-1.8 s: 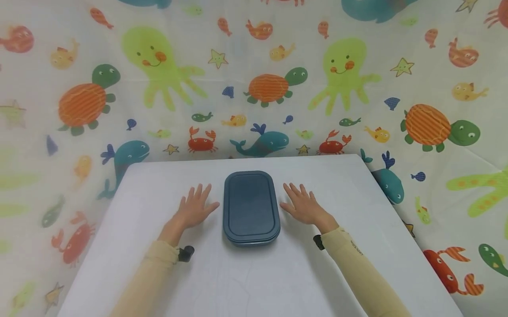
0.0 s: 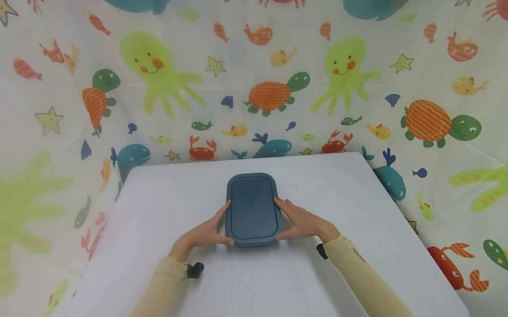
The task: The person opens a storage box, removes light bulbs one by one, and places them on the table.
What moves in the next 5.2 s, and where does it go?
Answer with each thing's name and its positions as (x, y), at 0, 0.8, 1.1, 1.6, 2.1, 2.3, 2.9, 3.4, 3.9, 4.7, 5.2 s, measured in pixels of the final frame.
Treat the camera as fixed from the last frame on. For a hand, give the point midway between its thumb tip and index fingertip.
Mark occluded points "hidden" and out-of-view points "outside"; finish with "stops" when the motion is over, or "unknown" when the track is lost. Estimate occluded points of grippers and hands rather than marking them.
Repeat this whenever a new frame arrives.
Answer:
dark blue box lid: (254, 208) (253, 209) (253, 208) (246, 204) (225, 205) (214, 207) (185, 220) (171, 231) (171, 234) (167, 242) (166, 244)

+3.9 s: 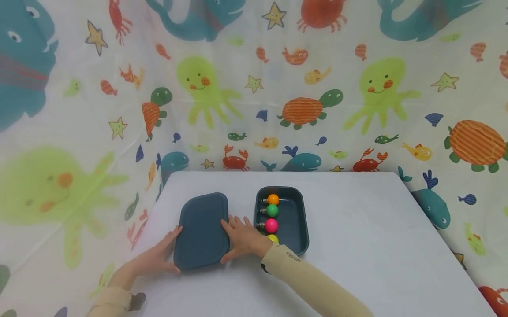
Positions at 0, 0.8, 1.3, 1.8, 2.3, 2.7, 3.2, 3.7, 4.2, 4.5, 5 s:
left hand: (175, 250) (181, 244) (189, 238) (220, 235) (242, 238) (251, 236) (255, 233) stops
right hand: (216, 243) (215, 247) (225, 232) (236, 222) (250, 214) (263, 206) (270, 202) stops

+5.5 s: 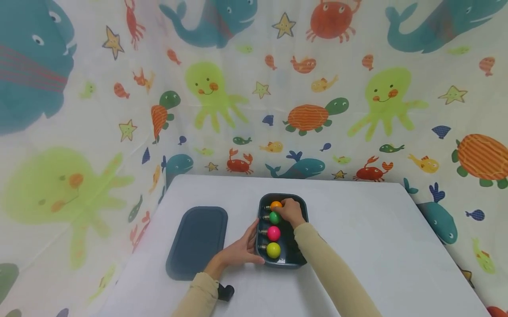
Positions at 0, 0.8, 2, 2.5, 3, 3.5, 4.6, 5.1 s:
orange light bulb: (275, 206) (283, 205) (314, 194) (333, 200) (334, 205) (336, 203) (345, 212) (345, 212)
right hand: (274, 207) (281, 205) (314, 194) (333, 202) (335, 206) (337, 204) (306, 195) (286, 202)

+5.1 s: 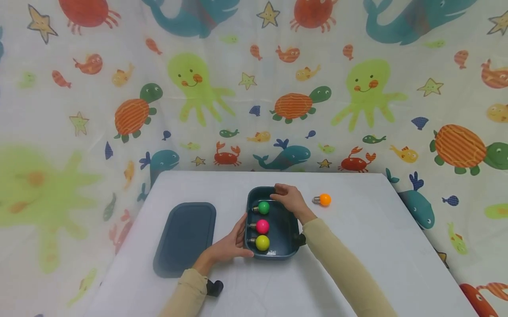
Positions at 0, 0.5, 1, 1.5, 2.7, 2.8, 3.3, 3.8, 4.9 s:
green light bulb: (263, 208) (263, 208) (263, 209) (263, 208) (267, 206) (268, 206) (279, 201) (292, 199) (327, 211)
right hand: (269, 191) (262, 198) (263, 205) (261, 206) (264, 203) (265, 203) (276, 198) (291, 196) (326, 209)

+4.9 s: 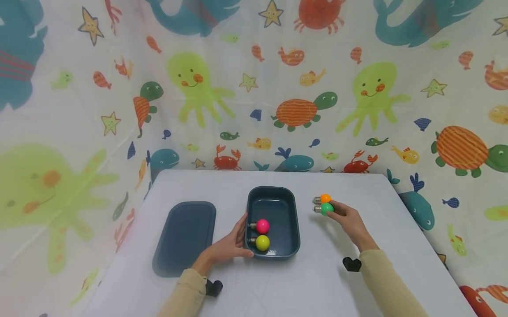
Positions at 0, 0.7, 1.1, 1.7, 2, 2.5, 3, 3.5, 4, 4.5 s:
green light bulb: (325, 209) (331, 215) (333, 217) (332, 217) (329, 214) stops
right hand: (324, 206) (330, 212) (331, 213) (333, 212) (334, 206) (315, 195) (294, 191) (282, 195) (270, 200) (262, 211)

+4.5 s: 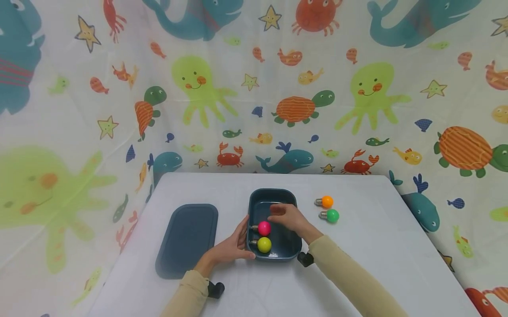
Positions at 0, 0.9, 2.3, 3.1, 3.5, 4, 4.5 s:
pink light bulb: (264, 228) (262, 229) (264, 229) (278, 218) (288, 212) (302, 211) (315, 212)
right hand: (265, 214) (260, 223) (261, 225) (276, 215) (286, 209) (299, 209) (312, 209)

